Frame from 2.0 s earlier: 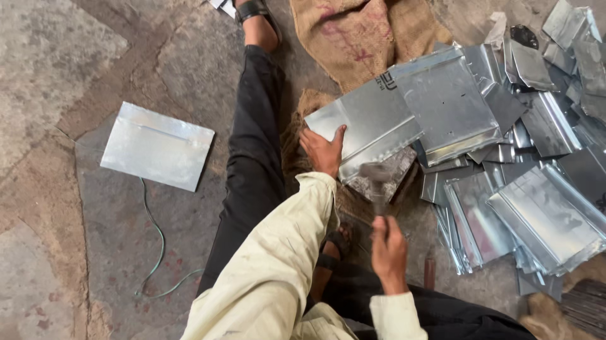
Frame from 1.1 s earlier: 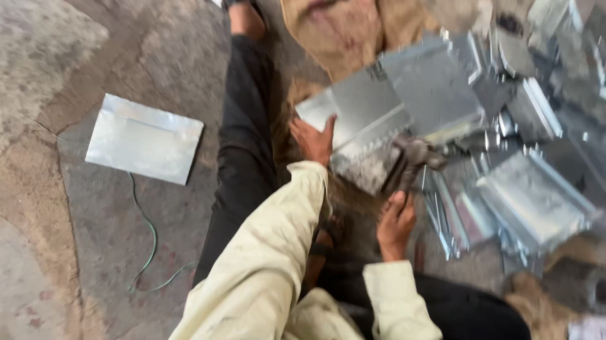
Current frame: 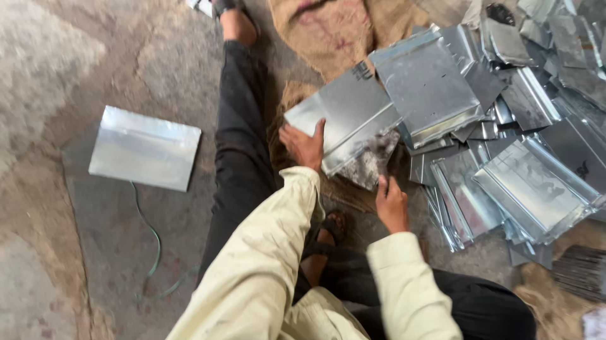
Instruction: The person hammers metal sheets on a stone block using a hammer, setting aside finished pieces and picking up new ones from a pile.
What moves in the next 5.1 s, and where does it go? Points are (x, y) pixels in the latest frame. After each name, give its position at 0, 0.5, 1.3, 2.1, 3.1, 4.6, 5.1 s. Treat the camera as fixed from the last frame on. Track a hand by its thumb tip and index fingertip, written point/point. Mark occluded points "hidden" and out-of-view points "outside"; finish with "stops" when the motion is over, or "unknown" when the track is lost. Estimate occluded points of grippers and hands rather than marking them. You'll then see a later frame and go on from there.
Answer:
ball-peen hammer: (383, 170) (405, 165) (396, 172) (412, 169) (550, 197) (420, 168) (405, 175)
metal sheet with black printed logo: (343, 116) (333, 136) (329, 147) (325, 147) (326, 145) (328, 148) (329, 152)
left hand: (323, 119)/(284, 124) (312, 142)/(282, 143) (309, 150)/(272, 149) (301, 151)/(273, 138) stops
right hand: (382, 175)/(385, 178) (404, 182)/(397, 191) (395, 178)/(400, 178) (422, 186)/(405, 197) (495, 223)/(466, 214) (419, 193)/(407, 209) (406, 194)/(399, 210)

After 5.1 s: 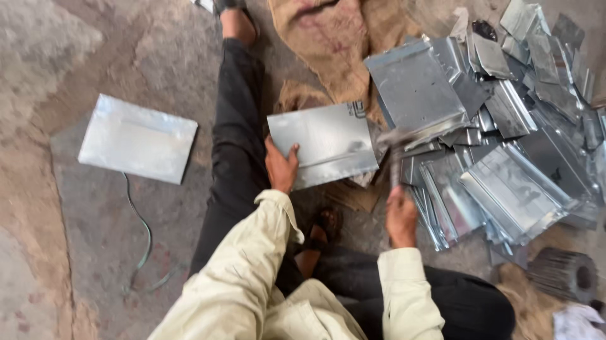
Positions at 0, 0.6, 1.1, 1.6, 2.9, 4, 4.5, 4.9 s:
ball-peen hammer: (396, 168) (424, 161) (420, 166) (385, 168) (392, 164) (393, 187) (382, 183) (377, 177)
metal sheet with black printed logo: (323, 144) (322, 139) (322, 138) (321, 144) (322, 142) (322, 109) (322, 104) (322, 103)
left hand: (295, 144)/(270, 131) (296, 142)/(270, 131) (296, 142)/(271, 133) (296, 143)/(270, 132) (295, 144)/(269, 135) (312, 123)/(284, 115) (316, 116)/(288, 105) (315, 118)/(286, 108)
right hand: (397, 187)/(390, 202) (420, 189)/(406, 204) (404, 188)/(394, 199) (385, 182)/(384, 189) (393, 175)/(391, 183) (386, 207)/(374, 215) (380, 203)/(367, 215) (367, 197)/(365, 196)

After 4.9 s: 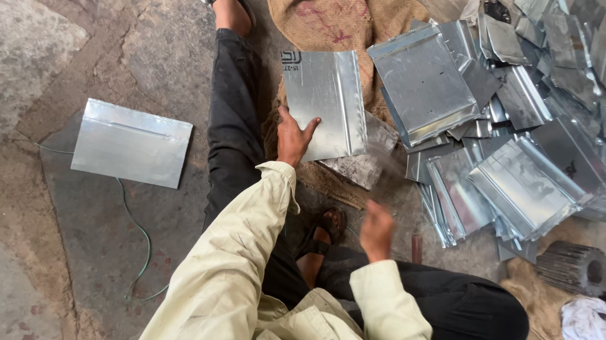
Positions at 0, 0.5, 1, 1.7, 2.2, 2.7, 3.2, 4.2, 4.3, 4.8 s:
ball-peen hammer: (381, 184) (412, 186) (399, 189) (394, 178) (383, 167) (383, 165) (401, 164) (377, 167) (407, 172) (392, 183)
right hand: (370, 205)/(368, 203) (387, 209)/(384, 205) (390, 215)/(385, 209) (395, 205)/(385, 216) (382, 189)/(378, 197) (384, 188)/(381, 201) (402, 190)/(391, 205) (379, 185)/(376, 200) (401, 201)/(390, 215) (386, 201)/(378, 209)

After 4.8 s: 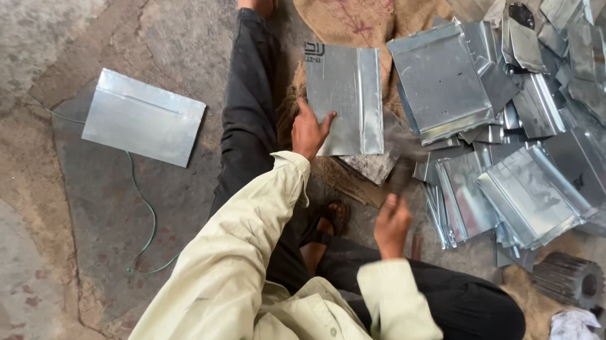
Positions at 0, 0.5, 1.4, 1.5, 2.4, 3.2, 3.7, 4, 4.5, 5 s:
ball-peen hammer: (400, 178) (386, 173) (394, 162) (390, 154) (404, 195) (423, 223) (401, 203) (384, 203) (515, 274) (435, 176)
metal sheet with black printed logo: (345, 99) (342, 102) (344, 98) (344, 100) (342, 94) (343, 135) (323, 116) (350, 113) (351, 101) (350, 104)
left hand: (332, 109)/(299, 96) (334, 114)/(306, 100) (334, 112)/(304, 99) (335, 109)/(304, 94) (323, 105)/(302, 96) (307, 142)/(272, 124) (293, 126)/(281, 111) (337, 123)/(306, 101) (340, 113)/(311, 99) (338, 114)/(309, 100)
right hand: (392, 194)/(383, 202) (386, 193)/(382, 207) (395, 182)/(389, 190) (392, 174)/(387, 182) (404, 211)/(387, 224) (430, 230)/(405, 233) (392, 220)/(378, 228) (376, 219)/(371, 214) (453, 254)/(450, 233) (409, 206)/(400, 194)

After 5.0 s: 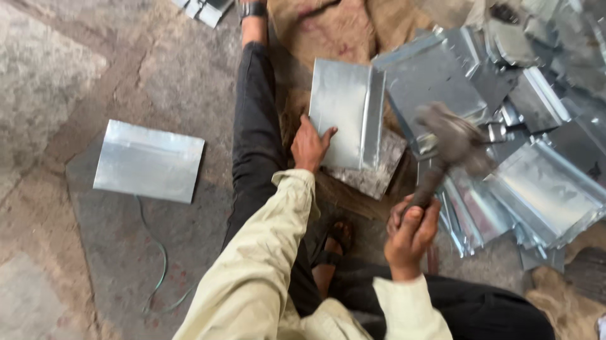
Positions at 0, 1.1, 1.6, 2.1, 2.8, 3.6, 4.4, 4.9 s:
ball-peen hammer: (436, 175) (379, 187) (388, 191) (513, 192) (381, 176) (392, 156) (410, 149) (398, 145)
metal sheet with black printed logo: (346, 115) (343, 111) (342, 125) (339, 175) (334, 182) (335, 182) (336, 174) (335, 171)
left hand: (335, 127)/(306, 118) (333, 125)/(305, 116) (331, 139)/(304, 128) (323, 184)/(296, 173) (321, 188)/(294, 177) (320, 189)/(292, 176) (319, 183)/(294, 178) (317, 177)/(289, 168)
right hand: (413, 208)/(403, 197) (384, 205)/(385, 208) (386, 213)/(383, 222) (469, 226)/(448, 211) (383, 193)/(385, 200) (393, 177)/(394, 180) (411, 175)/(405, 187) (398, 172)/(397, 183)

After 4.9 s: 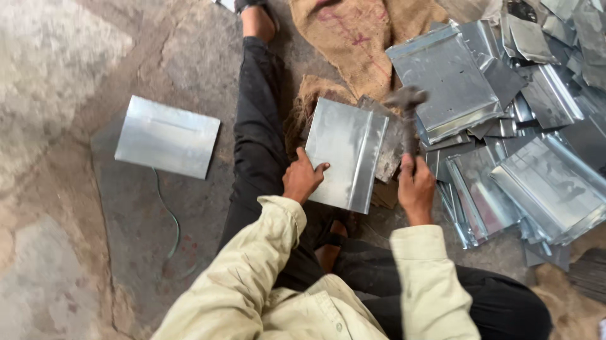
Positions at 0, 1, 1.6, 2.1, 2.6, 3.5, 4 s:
ball-peen hammer: (409, 134) (385, 164) (384, 158) stops
metal sheet with black printed logo: (345, 156) (162, 120) (170, 136) (164, 134) stops
left hand: (327, 161)/(300, 150) (255, 108)/(233, 105) (262, 124)/(248, 114) (335, 163)/(328, 158) (324, 168)/(317, 159) (330, 164)/(327, 158) (339, 167)/(336, 161)
right hand: (406, 160)/(405, 172) (381, 176)/(394, 173) (473, 188)/(495, 211) (452, 196)/(469, 187) (463, 185)/(476, 172) (465, 175)/(473, 182) (497, 188)/(508, 177)

